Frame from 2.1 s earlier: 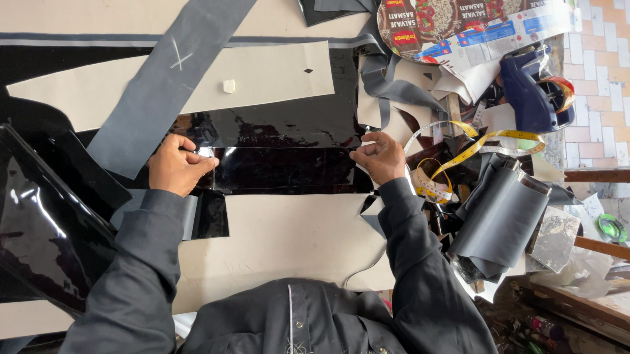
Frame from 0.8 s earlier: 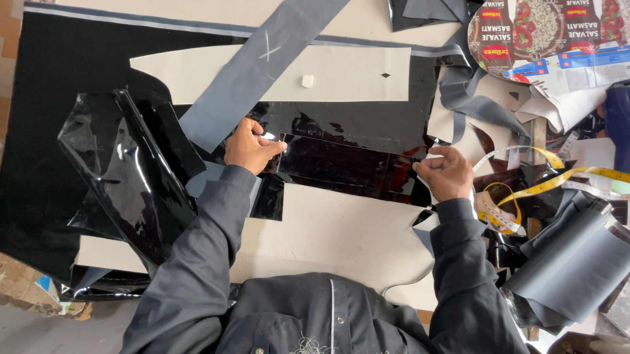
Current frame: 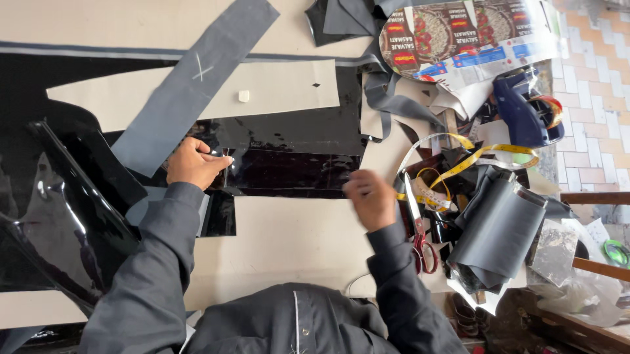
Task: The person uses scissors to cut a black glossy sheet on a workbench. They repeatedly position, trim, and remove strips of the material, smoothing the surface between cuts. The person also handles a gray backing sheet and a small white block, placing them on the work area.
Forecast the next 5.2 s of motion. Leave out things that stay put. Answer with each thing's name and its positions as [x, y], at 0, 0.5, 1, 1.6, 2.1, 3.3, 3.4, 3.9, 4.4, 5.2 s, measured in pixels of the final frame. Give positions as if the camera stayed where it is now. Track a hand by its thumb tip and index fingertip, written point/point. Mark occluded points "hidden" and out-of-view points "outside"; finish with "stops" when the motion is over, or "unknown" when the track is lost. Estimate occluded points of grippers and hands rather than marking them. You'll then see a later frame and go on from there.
red-handled scissors: [417, 228] [417, 228] [417, 228] [417, 228] [417, 228] [417, 228] [417, 228] [414, 225] [415, 223] [358, 264]
short gray-backed glossy black rectangular strip: [293, 170] [255, 159] [289, 162] [289, 166] [285, 164] [285, 165] stops
left hand: [229, 160]/[207, 152] [244, 146]/[226, 121] [241, 168]/[233, 151] [232, 159]/[220, 142] [229, 156]/[211, 142] [228, 157]/[205, 139] [230, 158]/[206, 138] [150, 140]/[107, 107] [324, 210]/[324, 175] [328, 210]/[328, 178]
right hand: [347, 185]/[352, 175] [243, 173]/[257, 136] [351, 160]/[369, 144] [350, 193]/[349, 179] [350, 195]/[344, 179] [350, 196]/[346, 182] [351, 197]/[346, 182] [404, 252]/[415, 237] [407, 252]/[416, 241] [379, 277]/[360, 305]

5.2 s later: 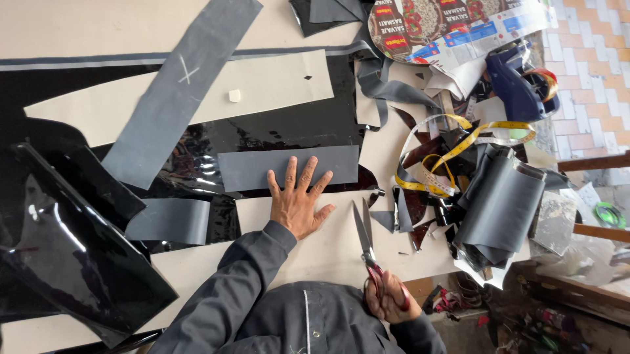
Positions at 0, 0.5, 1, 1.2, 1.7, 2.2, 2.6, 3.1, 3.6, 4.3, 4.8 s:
red-handled scissors: [369, 258] [360, 235] [363, 229] [363, 229] [363, 230] [363, 229] [360, 214] [361, 199] [378, 194] [417, 157] [411, 152]
left hand: [333, 205]/[329, 173] [333, 205]/[328, 173] [333, 205]/[328, 172] [333, 205]/[328, 173] [332, 205]/[328, 173] [333, 204]/[328, 171] [331, 202]/[326, 170] [332, 202]/[326, 169] [332, 202]/[325, 168] [334, 187]/[331, 173] [341, 191]/[331, 177]
right hand: [391, 266]/[374, 295] [357, 242]/[354, 264] [358, 237]/[357, 258] [360, 237]/[358, 258] [358, 239]/[357, 260] [355, 238]/[354, 261] [350, 221]/[350, 244] [351, 206]/[351, 230] [387, 202]/[389, 225] [427, 169]/[444, 177] [420, 163]/[430, 170]

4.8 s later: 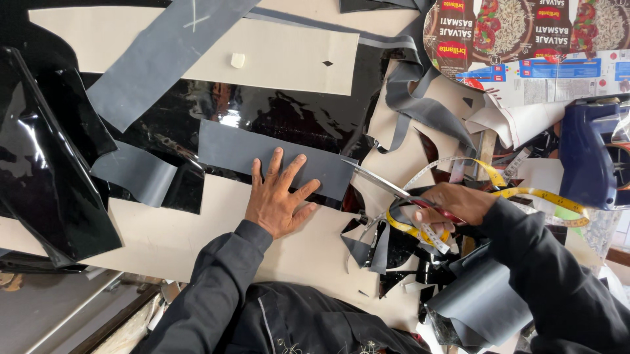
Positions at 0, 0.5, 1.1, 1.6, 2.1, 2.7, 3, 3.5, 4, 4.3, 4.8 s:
red-handled scissors: [411, 199] [401, 173] [390, 164] [372, 161] [341, 152] [307, 145] [300, 143] [281, 141] [251, 135] [317, 165] [309, 262]
short gray-backed glossy black rectangular strip: [277, 157] [278, 155] [278, 152] [278, 151] [274, 149] [272, 152] [274, 154] [277, 153] [278, 152] [278, 150] [291, 155]
left hand: [316, 206]/[315, 185] [319, 203]/[316, 183] [319, 201]/[316, 180] [318, 201]/[316, 178] [317, 199]/[314, 177] [316, 200]/[314, 177] [315, 202]/[313, 179] [318, 208]/[315, 184] [317, 210]/[313, 186] [314, 209]/[313, 183] [208, 214]/[199, 210]
right hand: [417, 215]/[429, 223] [413, 195]/[435, 191] [394, 190]/[420, 185] [374, 186]/[400, 176] [348, 179]/[377, 170] [313, 170]/[349, 164] [301, 169]/[335, 160] [280, 167]/[317, 159] [255, 168]/[296, 156] [316, 196]/[348, 188] [316, 285]/[330, 293]

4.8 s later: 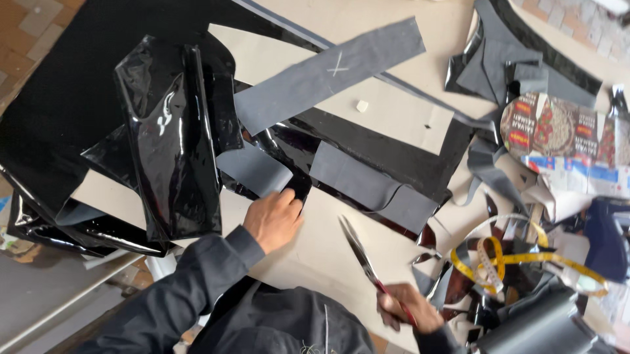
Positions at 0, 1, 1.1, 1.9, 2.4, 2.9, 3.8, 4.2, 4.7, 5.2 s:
red-handled scissors: [374, 277] [345, 205] [345, 207] [260, 218] [250, 197] [245, 192] [248, 177] [250, 181] [241, 203] [391, 279]
large glossy black sheet: [290, 138] [290, 138] [290, 138] [271, 138] [269, 132] [261, 130] [256, 128] [248, 120] stops
left hand: [301, 215]/[294, 210] [279, 211]/[279, 207] [280, 211]/[279, 207] [263, 194]/[265, 191] [262, 191]/[265, 189] [261, 191]/[264, 188] [257, 187]/[262, 184] [159, 106]/[206, 90] [150, 118]/[198, 107] [298, 204]/[302, 204]
right hand: [386, 295]/[386, 311] [355, 232]/[382, 236] [355, 235]/[381, 238] [275, 241]/[261, 265] [266, 224]/[257, 247] [268, 221]/[256, 245] [271, 202]/[262, 229] [275, 194]/[262, 222] [273, 219]/[257, 249] [381, 284]/[372, 293]

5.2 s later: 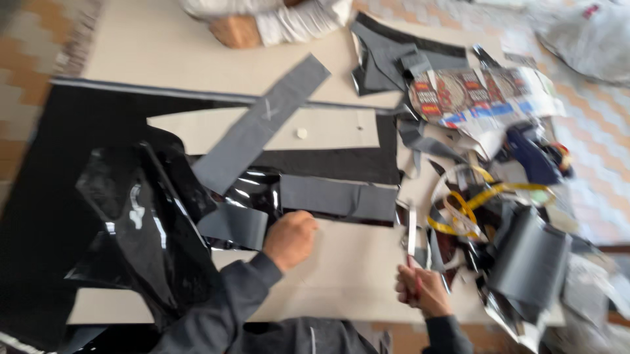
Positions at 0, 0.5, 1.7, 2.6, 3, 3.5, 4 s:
red-handled scissors: [411, 256] [415, 228] stops
short gray-backed glossy black rectangular strip: [339, 199] [336, 191] [360, 242] [407, 259] [398, 282] [353, 258] [338, 213]
long gray strip with chalk X: [262, 122] [262, 122] [262, 122] [307, 148] [344, 216] stops
left hand: [310, 230]/[313, 228] [313, 194]/[312, 175] [260, 190]/[250, 180] [304, 203]/[302, 209] [390, 292]/[387, 261] [343, 220]/[338, 216] [281, 170]/[267, 155]
right hand: [402, 268]/[399, 279] [399, 259]/[408, 251] [390, 241]/[393, 234] [427, 260]/[431, 241] [392, 284]/[394, 262] [358, 288]/[361, 277] [392, 252]/[402, 242]

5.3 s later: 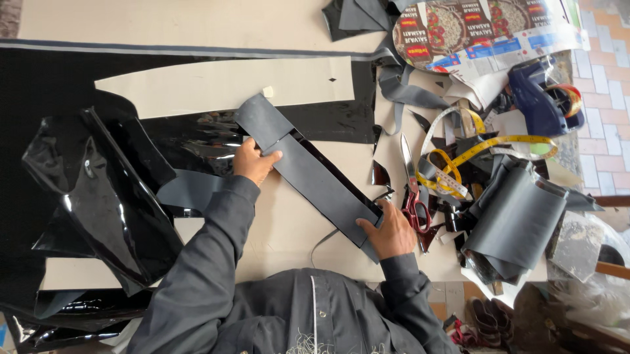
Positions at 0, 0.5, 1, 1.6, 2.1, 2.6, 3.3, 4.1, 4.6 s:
short gray-backed glossy black rectangular strip: [325, 187] [323, 198] [337, 210] [342, 207] [336, 209] [330, 200] [365, 207] [456, 196] [463, 202]
long gray strip with chalk X: [268, 124] [261, 139] [278, 136] [277, 137] [273, 142] [283, 136] [296, 151] [391, 160] [399, 164]
curled gray-backed glossy strip: [190, 191] [190, 191] [190, 191] [249, 189] [252, 198] [310, 227] [163, 174] [133, 140] [133, 140]
small white chalk block: [268, 91] [268, 91] [268, 91] [268, 91] [268, 91] [268, 91] [268, 91] [268, 91] [250, 63]
left hand: [281, 154]/[271, 147] [279, 161]/[270, 150] [163, 184]/[151, 172] [245, 195]/[251, 181] [252, 188]/[252, 184] [339, 238]/[351, 231] [119, 184]/[70, 174] [275, 118]/[276, 107] [278, 97]/[269, 77]
right hand: [358, 222]/[381, 202] [356, 233]/[373, 215] [363, 241]/[379, 229] [366, 240]/[381, 222] [370, 248]/[384, 228] [375, 251]/[379, 230] [415, 241]/[425, 217] [463, 220]/[469, 201] [446, 205]/[459, 182]

